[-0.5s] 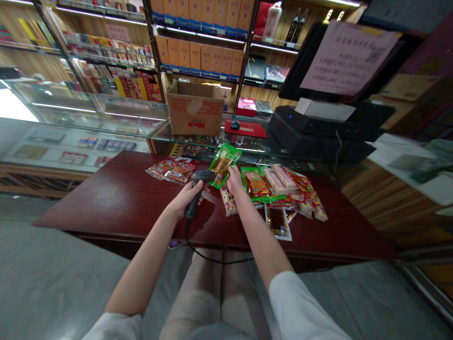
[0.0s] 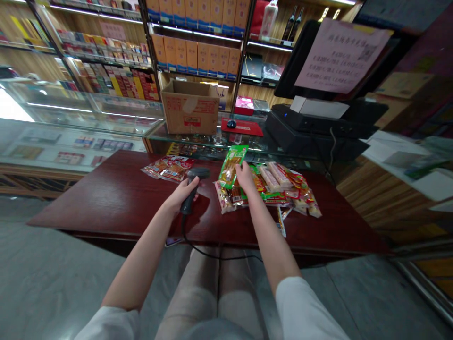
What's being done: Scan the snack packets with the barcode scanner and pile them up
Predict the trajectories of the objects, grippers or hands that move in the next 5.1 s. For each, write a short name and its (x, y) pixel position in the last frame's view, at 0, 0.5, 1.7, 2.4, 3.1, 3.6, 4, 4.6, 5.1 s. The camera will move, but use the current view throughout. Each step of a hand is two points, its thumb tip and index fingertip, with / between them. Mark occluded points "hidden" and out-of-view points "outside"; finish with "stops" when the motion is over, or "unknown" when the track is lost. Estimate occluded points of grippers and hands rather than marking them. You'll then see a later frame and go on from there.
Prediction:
black barcode scanner: (193, 186) (170, 173) (186, 194) (169, 171) (173, 181) (172, 179) (197, 184) (200, 183) (247, 182)
green-edged snack packet: (232, 166) (243, 181) (260, 190) stops
red and clear snack packet: (175, 170) (175, 170) (223, 176) (244, 174) (241, 182) stops
red and clear snack packet: (155, 169) (155, 169) (155, 169) (155, 169) (191, 169) (209, 169) (233, 173) (254, 170) (239, 177)
left hand: (201, 176)/(199, 182) (179, 166)/(179, 170) (193, 190)/(195, 196) (178, 165)/(175, 170) (180, 172)/(182, 178) (181, 173)/(180, 175) (208, 178)/(206, 184) (208, 172)/(207, 178) (253, 177)/(244, 175)
right hand: (235, 165)/(235, 163) (244, 167)/(244, 159) (234, 175)/(237, 169) (251, 170)/(260, 161) unknown

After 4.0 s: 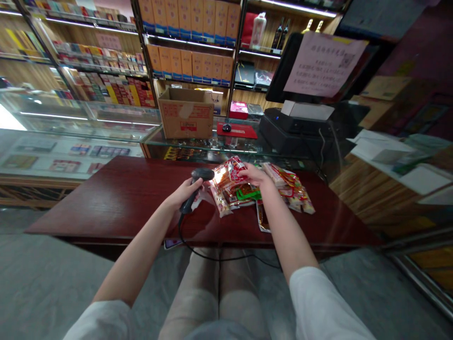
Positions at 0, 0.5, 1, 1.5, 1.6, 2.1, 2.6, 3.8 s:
black barcode scanner: (195, 186) (198, 184) (243, 182) (279, 191) (281, 194) (280, 198) (262, 178) (256, 179)
red and clear snack packet: (229, 174) (249, 171) (235, 178) (235, 178) (235, 178) (230, 177) (214, 168) (171, 182)
left hand: (205, 179)/(204, 185) (205, 173)/(205, 179) (248, 177)/(240, 175) (237, 194)/(224, 182) (233, 195)/(216, 180) (231, 184)/(208, 173) (216, 169)/(210, 160) (173, 181)/(167, 171)
right hand: (236, 177)/(236, 167) (257, 173)/(264, 159) (243, 188)/(243, 180) (282, 191)/(274, 189) (284, 192)/(276, 190) (281, 197)/(274, 194) (260, 178)/(258, 177) (254, 179)/(251, 179)

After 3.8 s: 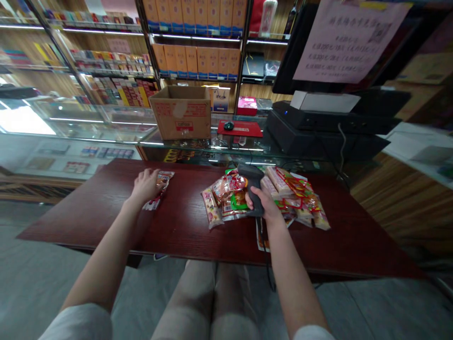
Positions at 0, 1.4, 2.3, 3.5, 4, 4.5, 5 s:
black barcode scanner: (253, 187) (249, 193) (255, 190) (250, 193) (253, 191) (266, 186) (270, 186)
green-edged snack packet: (238, 197) (238, 197) (238, 197) (238, 197) (238, 197) (238, 197) (229, 182)
red and clear snack packet: (228, 186) (208, 168) hidden (166, 180) stops
red and clear snack packet: (158, 189) (144, 185) stops
pale wrapped snack bar: (211, 208) (211, 208) (211, 208) (213, 176) (196, 170) (175, 177) (175, 177)
left hand: (165, 185)/(159, 175) (207, 166)/(206, 168) unknown
right hand: (250, 187)/(248, 186) (245, 194)/(241, 194) (252, 189)/(246, 188) (249, 194)/(244, 193) (252, 193)/(247, 191) (265, 187)/(260, 181) (268, 187)/(264, 183)

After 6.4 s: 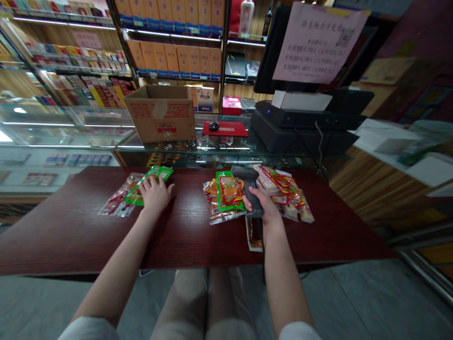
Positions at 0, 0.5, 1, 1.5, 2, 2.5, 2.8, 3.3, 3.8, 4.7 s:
black barcode scanner: (250, 187) (260, 190) (249, 191) (223, 195) (229, 193) (246, 190) (263, 193) (265, 197) stops
small orange snack packet: (231, 190) (232, 187) (204, 178) (184, 174) (184, 174) (162, 185) (172, 189) (172, 189) (172, 189) hidden
green-edged snack packet: (149, 185) (141, 188) stops
green-edged snack packet: (223, 194) (223, 194) (223, 194) (223, 194) (223, 194) (223, 194) (223, 194) (226, 184) (216, 172) (172, 185)
left hand: (170, 184)/(160, 177) (234, 192)/(224, 185) (199, 176)/(204, 180) (183, 172)/(197, 173) (187, 177)/(181, 170) (185, 188)/(177, 183) (215, 189)/(209, 187) (217, 187)/(213, 182) (208, 181)/(210, 171) (175, 190)/(175, 182)
right hand: (249, 188)/(246, 185) (257, 190)/(254, 187) (247, 192)/(242, 190) (221, 195)/(217, 195) (228, 194)/(223, 194) (241, 191)/(240, 186) (259, 195)/(256, 192) (262, 198)/(259, 194) (257, 202)/(253, 200) (261, 199)/(256, 197)

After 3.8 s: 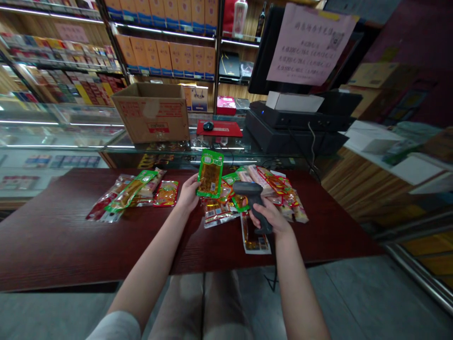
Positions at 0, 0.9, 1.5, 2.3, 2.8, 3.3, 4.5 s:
green-edged snack packet: (210, 174) (165, 188) (159, 193) stops
small orange snack packet: (223, 192) (223, 192) (223, 192) (219, 192) (203, 183) (200, 186) (192, 189)
left hand: (203, 183)/(205, 173) (168, 193)/(169, 185) (207, 196)/(217, 182) (212, 204)/(214, 192) (200, 184)/(206, 183) (198, 190)/(201, 184) (188, 178)/(191, 174)

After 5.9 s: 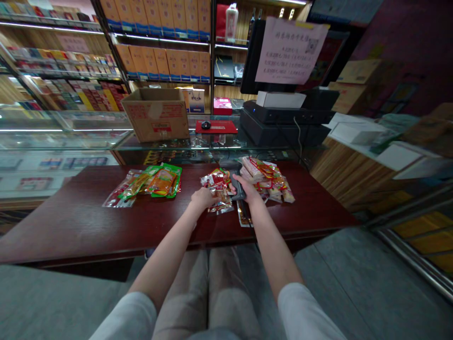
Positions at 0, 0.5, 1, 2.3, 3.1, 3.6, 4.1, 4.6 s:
black barcode scanner: (236, 180) (231, 181) (218, 192) (249, 180) (246, 184) (224, 186) (218, 188) (243, 187)
red and clear snack packet: (219, 191) (190, 173) (183, 173) (164, 183) stops
small orange snack packet: hidden (213, 177) (213, 177) (218, 179) (216, 179) (188, 173) (183, 173) (165, 174)
left hand: (220, 190)/(215, 190) (196, 178)/(196, 174) (181, 174)/(192, 173) (227, 184)/(216, 174) (213, 181)/(208, 181) (190, 175)/(188, 171) (186, 174)/(187, 171) (186, 178)/(182, 171)
right hand: (232, 176)/(231, 177) (228, 182)/(228, 182) (213, 195)/(213, 194) (246, 180)/(242, 179) (240, 182)/(241, 180) (219, 187)/(220, 185) (214, 190)/(215, 189) (238, 188)/(241, 185)

